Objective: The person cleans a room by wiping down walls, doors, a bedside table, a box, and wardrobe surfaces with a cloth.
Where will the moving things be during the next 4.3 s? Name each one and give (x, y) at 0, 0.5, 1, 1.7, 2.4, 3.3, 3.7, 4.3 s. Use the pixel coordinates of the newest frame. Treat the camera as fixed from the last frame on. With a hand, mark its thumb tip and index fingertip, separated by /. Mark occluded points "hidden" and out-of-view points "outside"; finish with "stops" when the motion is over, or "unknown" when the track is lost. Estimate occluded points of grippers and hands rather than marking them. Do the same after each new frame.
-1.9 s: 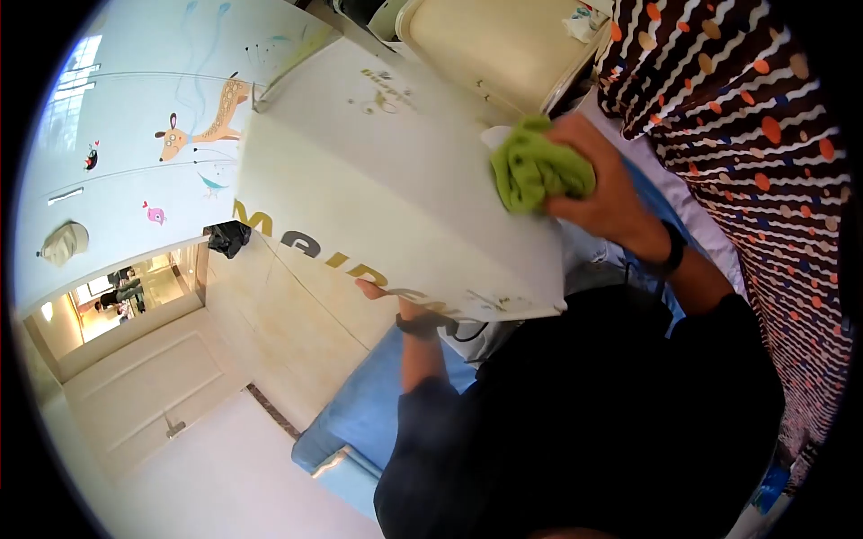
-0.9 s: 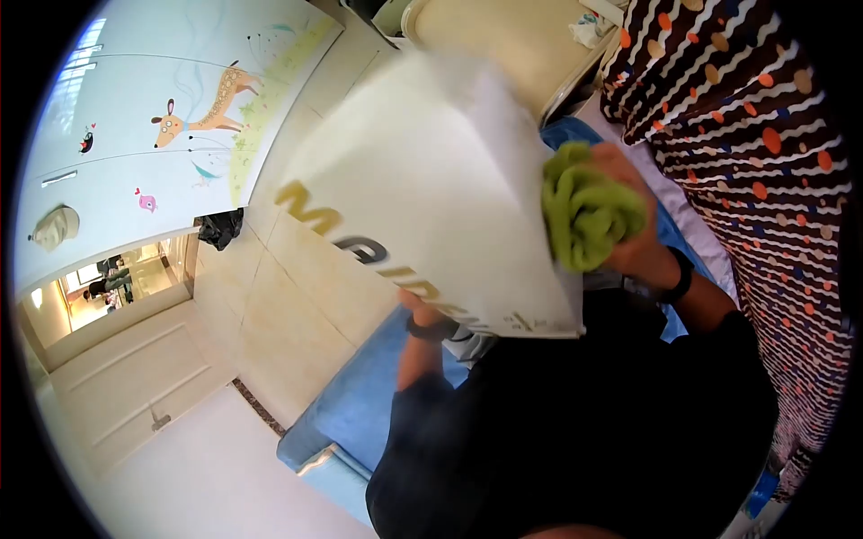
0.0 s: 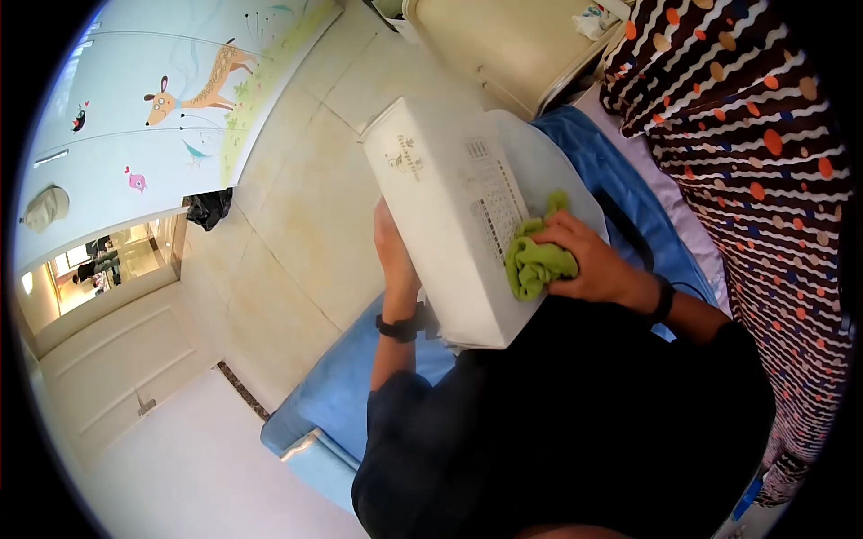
green cleaning cloth: (538, 260) (500, 160) (517, 153) (544, 141) (632, 196) (668, 115) (663, 61) (571, 128)
white MAIDENG shoe box: (452, 222) (477, 242) (468, 220) (482, 224) (436, 182) (564, 131) (570, 133) (471, 181)
left hand: (393, 205)/(401, 189) (450, 246)/(432, 207) (460, 203)/(434, 178) (479, 195)/(446, 172) (485, 225)/(406, 164) (558, 220)/(553, 154) (555, 224)/(548, 163) (413, 198)/(371, 127)
right hand: (550, 285)/(531, 240) (507, 195)/(507, 147) (511, 179)/(514, 134) (537, 163)/(534, 127) (622, 217)/(631, 161) (674, 154)/(668, 87) (660, 84)/(653, 40) (563, 160)/(571, 100)

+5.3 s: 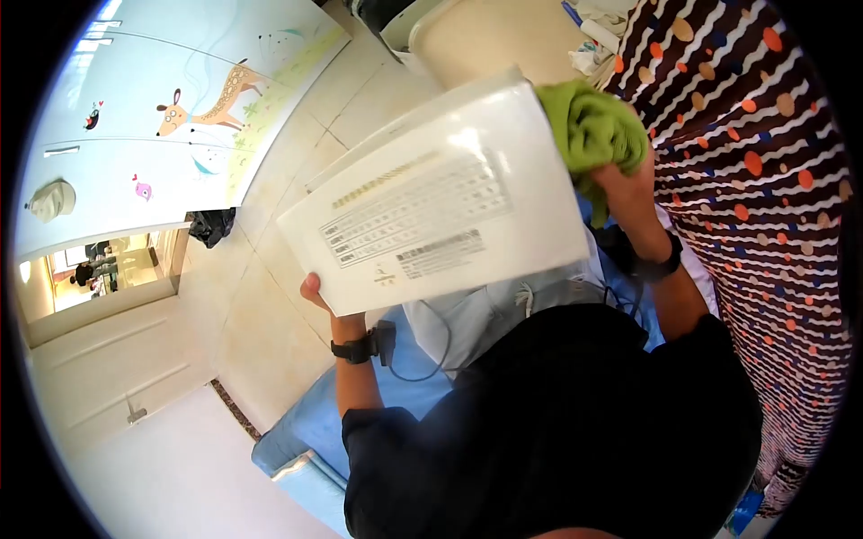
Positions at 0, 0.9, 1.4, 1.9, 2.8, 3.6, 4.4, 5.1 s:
green cleaning cloth: (591, 131) (521, 216) (517, 166) (512, 72) (490, 22) (541, 35) (473, 18) (538, 80)
white MAIDENG shoe box: (431, 199) (247, 297) (369, 450) (376, 428) stops
left hand: (306, 277)/(327, 224) (262, 355)/(216, 375) (397, 425)/(359, 427) (362, 186)/(357, 159) (475, 19)/(481, 17) (525, 30)/(528, 29) (458, 13)/(463, 11) (522, 76)/(520, 73)
right hand: (583, 158)/(584, 111) (528, 239)/(517, 196) (522, 185)/(516, 149) (514, 85)/(520, 58) (495, 29)/(489, 11) (540, 43)/(541, 29) (470, 26)/(471, 18) (532, 82)/(540, 74)

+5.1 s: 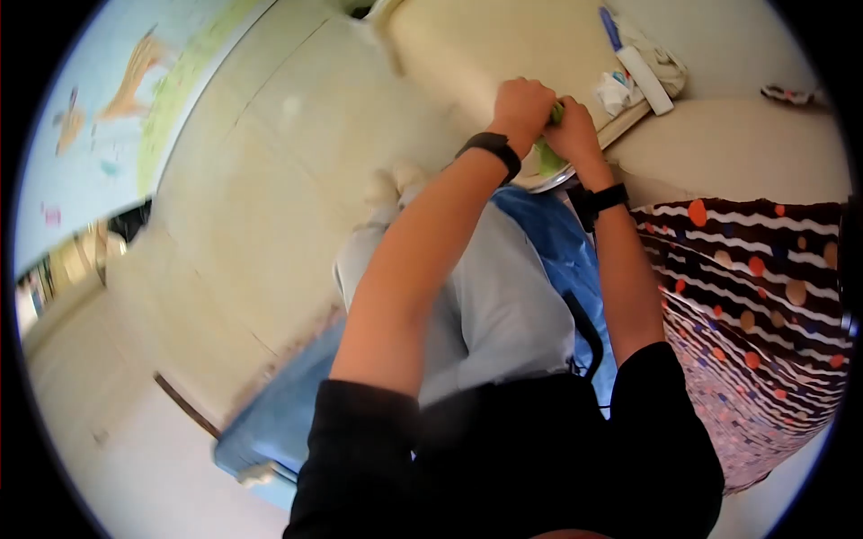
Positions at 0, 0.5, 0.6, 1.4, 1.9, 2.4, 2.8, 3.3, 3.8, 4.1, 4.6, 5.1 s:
green cleaning cloth: (553, 121) (405, 207) (375, 231) (385, 282) (481, 130) outside outside (487, 18) (565, 116) (559, 118) (494, 91) (516, 167)
white MAIDENG shoe box: (340, 458) (340, 458) (340, 458) (302, 469) (282, 76) outside outside outside stops
left hand: (534, 114)/(531, 106) (196, 460)/(181, 446) (228, 477)/(220, 464) (315, 476)/(318, 464) (213, 167)/(184, 125) outside outside (446, 19)/(481, 3) (543, 99)/(572, 100) (532, 97)/(560, 105) (459, 82)/(485, 80) (488, 142)/(509, 159)
right hand: (541, 118)/(553, 108) (403, 216)/(387, 181) (382, 240)/(364, 205) (395, 293)/(370, 255) (482, 146)/(484, 89) (538, 15)/outside (537, 11)/outside (456, 30)/(489, 11) (541, 117)/(570, 111) (538, 115)/(567, 112) (459, 95)/(495, 87) (489, 159)/(516, 159)

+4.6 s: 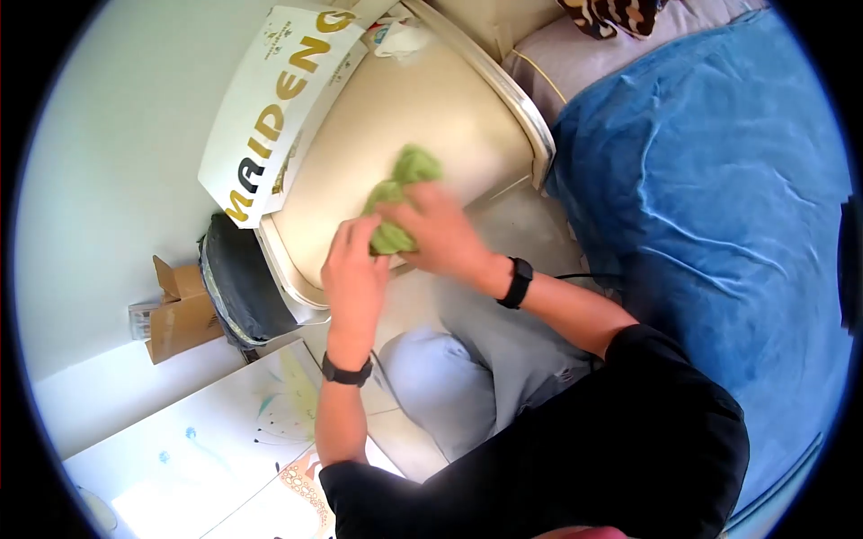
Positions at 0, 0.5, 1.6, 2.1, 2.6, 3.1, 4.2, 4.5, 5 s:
green cleaning cloth: (398, 202) (513, 175) (558, 162) (556, 176) (547, 186) (493, 216) (431, 262) (366, 298) (379, 293)
left hand: (385, 244)/(379, 214) (473, 211)/(497, 186) (526, 184)/(555, 165) (532, 201)/(551, 185) (525, 204)/(538, 189) (480, 230)/(482, 220) (415, 274)/(418, 260) (359, 320)/(355, 309) (367, 309)/(366, 296)
right hand: (406, 243)/(388, 203) (502, 208)/(500, 175) (547, 186)/(559, 159) (538, 196)/(558, 174) (529, 198)/(551, 182) (482, 228)/(490, 207) (434, 273)/(423, 251) (379, 311)/(363, 292) (385, 301)/(370, 289)

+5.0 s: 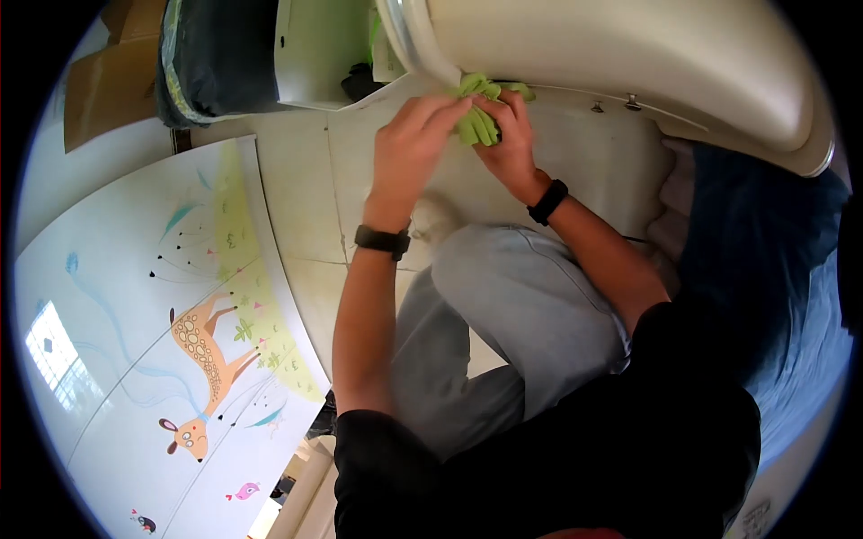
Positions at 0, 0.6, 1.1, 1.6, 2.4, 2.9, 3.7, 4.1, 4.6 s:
green cleaning cloth: (479, 110) (444, 87) outside outside (328, 167) hidden hidden hidden hidden
left hand: (442, 123)/(465, 101) (397, 105)/(413, 70) outside (351, 18)/outside (285, 102)/(305, 86) unknown
right hand: (465, 127)/(471, 95) (450, 122)/(424, 53) outside (436, 14)/outside (276, 185)/(292, 117) unknown

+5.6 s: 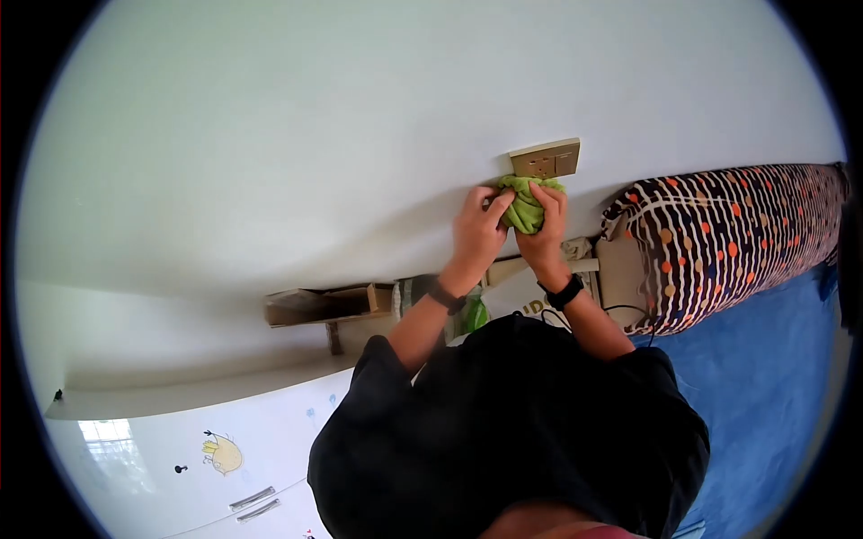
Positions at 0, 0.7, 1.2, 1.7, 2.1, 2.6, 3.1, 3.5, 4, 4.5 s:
green cleaning cloth: (526, 202) (451, 211) (375, 190) (416, 275) (375, 403) (261, 475) (218, 448) (241, 429) (214, 451) (246, 410)
left hand: (499, 214)/(510, 190) (430, 230)/(426, 208) (364, 210)/(344, 196) (412, 285)/(404, 276) (375, 415)/(363, 404) (272, 482)/(256, 481) (227, 455)/(215, 455) (247, 443)/(235, 437) (222, 457)/(211, 457) (251, 424)/(242, 416)
right hand: (518, 211)/(532, 182) (443, 222)/(437, 195) (374, 205)/(356, 184) (420, 282)/(403, 270) (383, 403)/(364, 390) (275, 474)/(252, 471) (229, 448)/(212, 447) (254, 432)/(240, 425) (220, 451)/(211, 453) (257, 415)/(244, 405)

